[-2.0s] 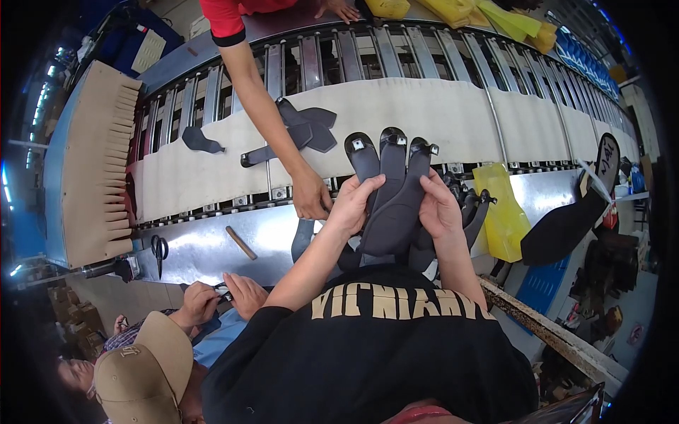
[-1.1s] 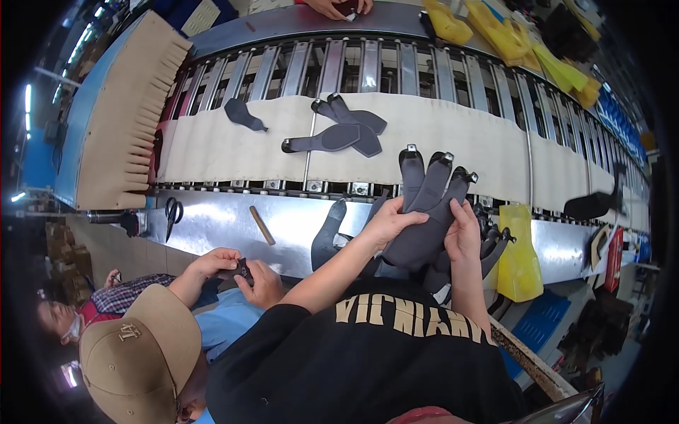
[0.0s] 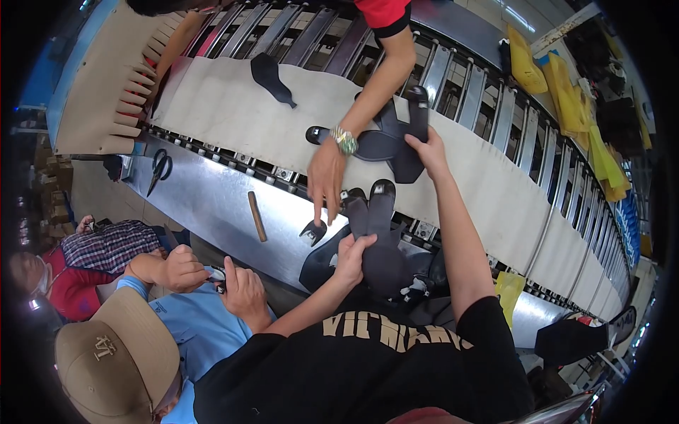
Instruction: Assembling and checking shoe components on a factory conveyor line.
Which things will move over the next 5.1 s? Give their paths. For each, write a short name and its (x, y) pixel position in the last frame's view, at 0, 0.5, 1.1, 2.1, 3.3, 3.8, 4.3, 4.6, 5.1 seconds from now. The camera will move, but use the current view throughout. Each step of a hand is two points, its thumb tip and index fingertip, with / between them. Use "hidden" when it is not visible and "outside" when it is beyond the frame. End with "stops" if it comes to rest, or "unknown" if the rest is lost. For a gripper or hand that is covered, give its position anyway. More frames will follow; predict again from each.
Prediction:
fanned bunch of dark gray heeled soles: (378, 242) (335, 205) (361, 182) (349, 188) (387, 207) (379, 203) (392, 214) (390, 219) (384, 222)
small bunch of dark gray heeled soles: (395, 146) (389, 152) (431, 206) (476, 247) (455, 263) (447, 262) (452, 291) (462, 287) (447, 306)
left hand: (372, 235)/(376, 232) (335, 204)/(336, 193) (363, 189)/(353, 172) (337, 183)/(332, 171) (392, 243)/(391, 211) (391, 236)/(387, 208) (391, 232)/(386, 206) (395, 231)/(392, 209) (384, 224)/(387, 210)
right hand: (406, 138)/(413, 128) (392, 153)/(399, 143) (423, 212)/(435, 185) (492, 236)/(486, 221) (456, 248)/(448, 236) (481, 252)/(460, 227) (455, 257)/(453, 232) (471, 262)/(477, 238) (440, 315)/(448, 300)

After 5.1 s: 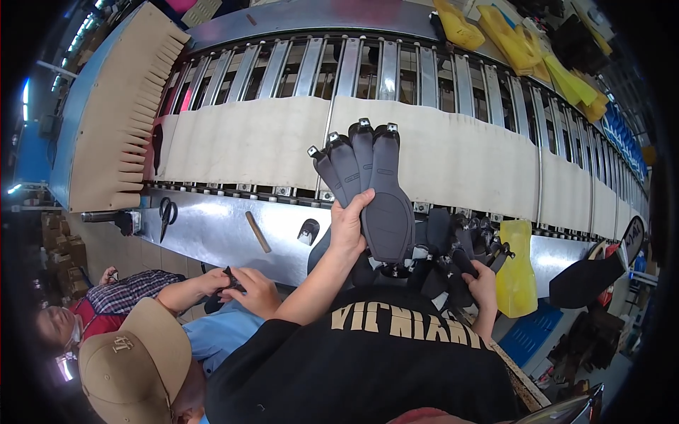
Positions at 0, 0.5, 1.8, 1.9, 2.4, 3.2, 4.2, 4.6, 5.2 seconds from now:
fanned bunch of dark gray heeled soles: (370, 191) (380, 191) (353, 257) (356, 264) (365, 268) (368, 280) (365, 265) (351, 267) (295, 287)
small bunch of dark gray heeled soles: (464, 265) (474, 287) stops
left hand: (370, 192)/(370, 181) (382, 204)/(381, 190) (353, 252)/(350, 233) (353, 261)/(349, 241) (365, 270)/(362, 251) (375, 283)/(374, 268) (372, 272)/(352, 222) (361, 277)/(353, 228) (294, 297)/(288, 266)
right hand: (462, 281)/(466, 265) (463, 230)/(461, 220) (395, 196)/(404, 172) (383, 203)/(386, 176) (403, 193)/(399, 184) (369, 223)/(368, 206) (368, 206)/(368, 196) (370, 228)/(366, 188) (321, 216)/(307, 213)

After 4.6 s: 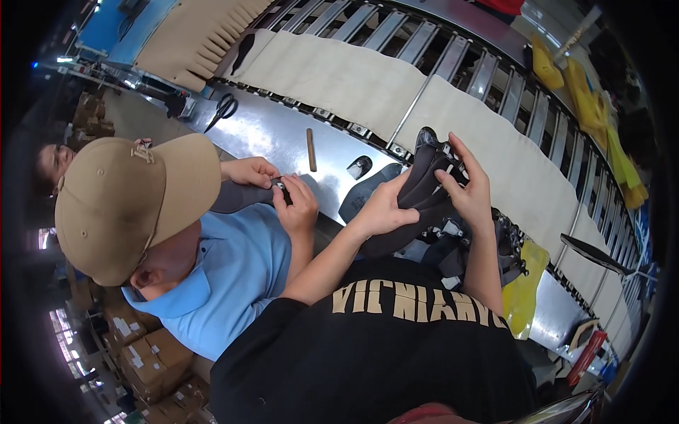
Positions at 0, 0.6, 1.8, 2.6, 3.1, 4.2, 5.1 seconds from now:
fanned bunch of dark gray heeled soles: (416, 196) (355, 198) (342, 192) (319, 149) (345, 178) stops
slim knife with brown handle: (311, 149) (311, 149) (311, 149) (356, 82) (321, 115) (334, 103) (334, 98)
dark gray heeled sole: hidden hidden hidden hidden (292, 127) (337, 141) (336, 138)
left hand: (416, 213)/(424, 169) (343, 211)/(345, 183) (335, 202)/(341, 176) (329, 151)/(324, 142) (295, 136)/(277, 123) (305, 98)/(324, 105) (298, 79)/(321, 87)
right hand: (443, 171)/(453, 136) (405, 143)/(391, 138) (375, 81)/(373, 79) (357, 88)/(356, 89) (326, 124)/(318, 114) (337, 101)/(327, 93) (340, 102)/(342, 103)

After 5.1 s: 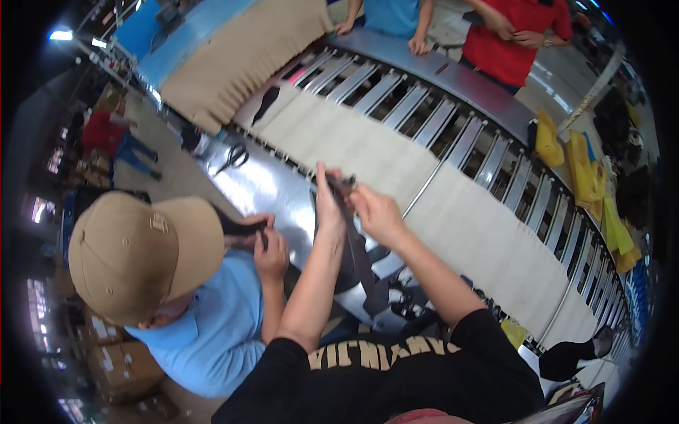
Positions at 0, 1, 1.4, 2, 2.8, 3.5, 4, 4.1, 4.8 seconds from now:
slim knife with brown handle: (348, 191) (274, 222) (270, 240) (317, 199) (322, 219) (396, 219) (412, 172) (436, 209) (408, 340)
dark gray heeled sole: (344, 228) (324, 248) (323, 254) (339, 199) hidden hidden hidden hidden hidden
dark gray heeled sole: hidden hidden hidden hidden (300, 139) (315, 150) (387, 203) (396, 223) (380, 269)
left hand: (317, 163)/(337, 175) (292, 189)/(308, 198) (293, 194)/(308, 202) (304, 184)/(317, 188) (324, 193)/(316, 196) (352, 137)/(350, 130) (402, 141)/(405, 138) (407, 157)/(414, 146) (403, 189)/(418, 181)
right hand: (353, 197)/(354, 197) (317, 211)/(322, 215) (316, 232)/(317, 229) (362, 194)/(364, 185) (347, 224)/(347, 225) (397, 239)/(392, 239) (395, 192)/(393, 186) (407, 211)/(401, 204) (388, 269)/(386, 256)

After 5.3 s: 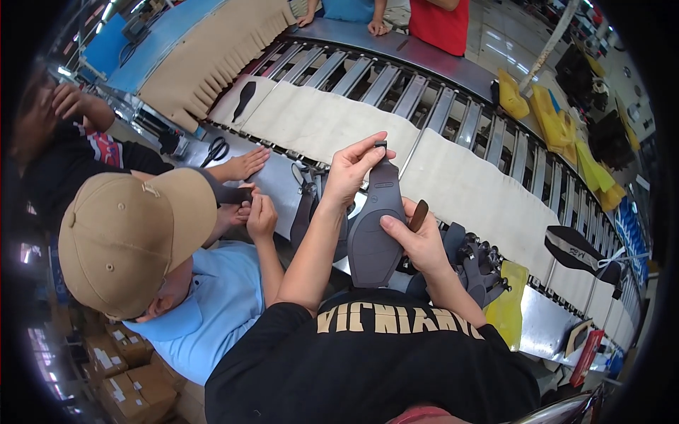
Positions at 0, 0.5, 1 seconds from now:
slim knife with brown handle: (418, 217) (392, 204) (343, 205)
dark gray heeled sole: (377, 223) (356, 225) (320, 221)
left hand: (382, 151)/(386, 137) (346, 157)/(354, 152) (303, 172)/(324, 159)
right hand: (386, 219)/(379, 207) (365, 211)/(358, 207) (323, 210)/(324, 214)

